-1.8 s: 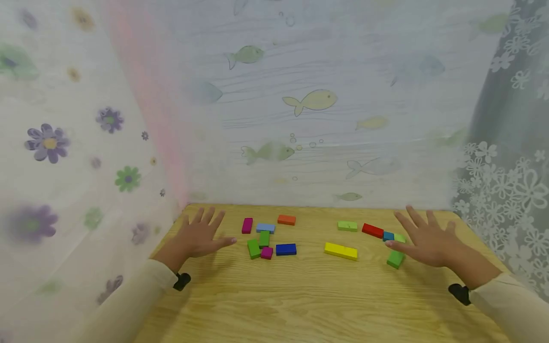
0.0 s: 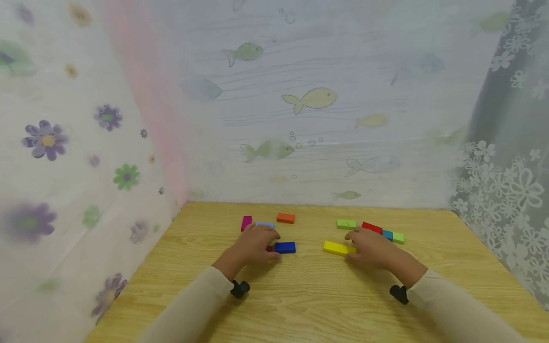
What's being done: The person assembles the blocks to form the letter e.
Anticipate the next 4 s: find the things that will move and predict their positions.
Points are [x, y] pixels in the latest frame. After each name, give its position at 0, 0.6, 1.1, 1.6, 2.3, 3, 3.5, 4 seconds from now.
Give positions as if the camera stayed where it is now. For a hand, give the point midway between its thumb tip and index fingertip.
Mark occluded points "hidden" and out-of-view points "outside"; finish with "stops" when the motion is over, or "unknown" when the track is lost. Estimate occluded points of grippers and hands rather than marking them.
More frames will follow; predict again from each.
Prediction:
dark blue block: [286, 248] [286, 248] [290, 247] [296, 255] [299, 266] stops
long yellow block: [340, 249] [339, 249] [338, 249] [336, 252] [332, 265] [329, 268] stops
left hand: [278, 248] [279, 249] [282, 248] [288, 255] [290, 266] stops
right hand: [342, 251] [342, 254] [342, 253] [339, 255] [336, 267] [334, 270] stops

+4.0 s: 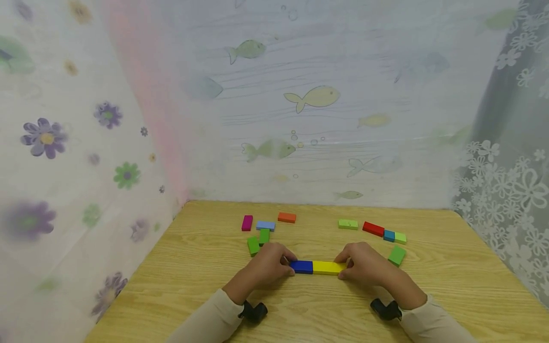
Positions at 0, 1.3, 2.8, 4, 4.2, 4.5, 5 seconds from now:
green block: [397, 255] hidden [394, 256] [382, 250] [377, 248] [370, 248] [358, 248]
right hand: [333, 271] [344, 257] [392, 246] [375, 244] [370, 243] [362, 245] [351, 245]

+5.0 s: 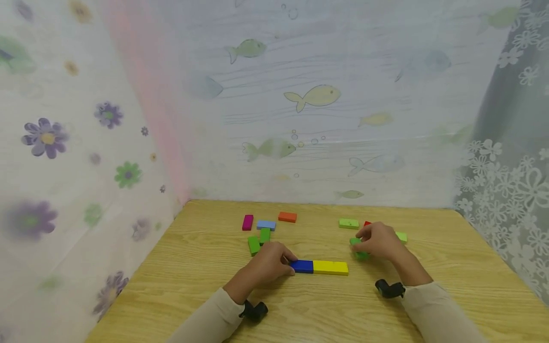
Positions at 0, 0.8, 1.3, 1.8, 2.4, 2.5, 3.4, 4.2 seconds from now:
green block: [359, 248] [349, 251] [347, 251] stops
right hand: [351, 245] [342, 247] [340, 249] [339, 249] [338, 250] [338, 250] [339, 244] [342, 222]

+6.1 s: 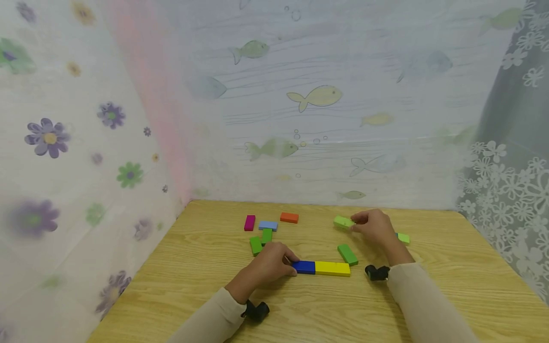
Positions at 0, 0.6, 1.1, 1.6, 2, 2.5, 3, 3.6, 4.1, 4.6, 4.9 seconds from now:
lime green block: [344, 223] [337, 226] [332, 233] [330, 236] stops
right hand: [347, 223] [340, 228] [336, 235] [333, 238] stops

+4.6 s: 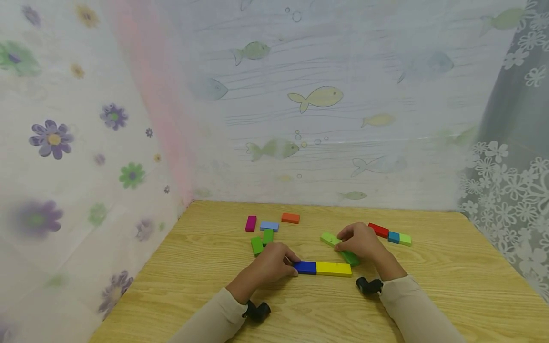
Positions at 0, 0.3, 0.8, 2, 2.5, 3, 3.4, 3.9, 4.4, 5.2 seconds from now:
left hand: [297, 269] [297, 269] [297, 268] [297, 268] [297, 269] [298, 268] [298, 260] [290, 238] [276, 216] [266, 221]
right hand: [333, 244] [333, 243] [341, 242] [345, 252] stops

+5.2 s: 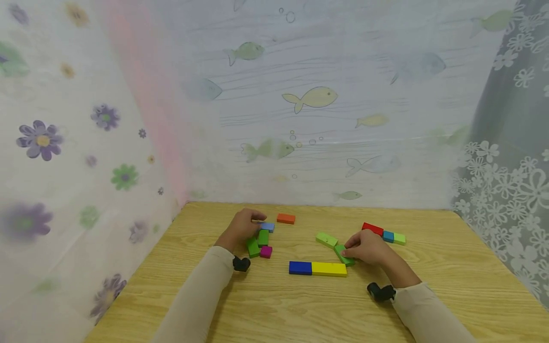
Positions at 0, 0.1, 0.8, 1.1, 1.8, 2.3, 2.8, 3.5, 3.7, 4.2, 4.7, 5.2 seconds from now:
light blue block: [266, 227] [266, 227] [266, 227] [266, 226] [280, 222] [290, 226] [299, 231] [305, 235] stops
left hand: [262, 222] [261, 222] [259, 226] [260, 224] [273, 222] [283, 226] [291, 231] [298, 235] stops

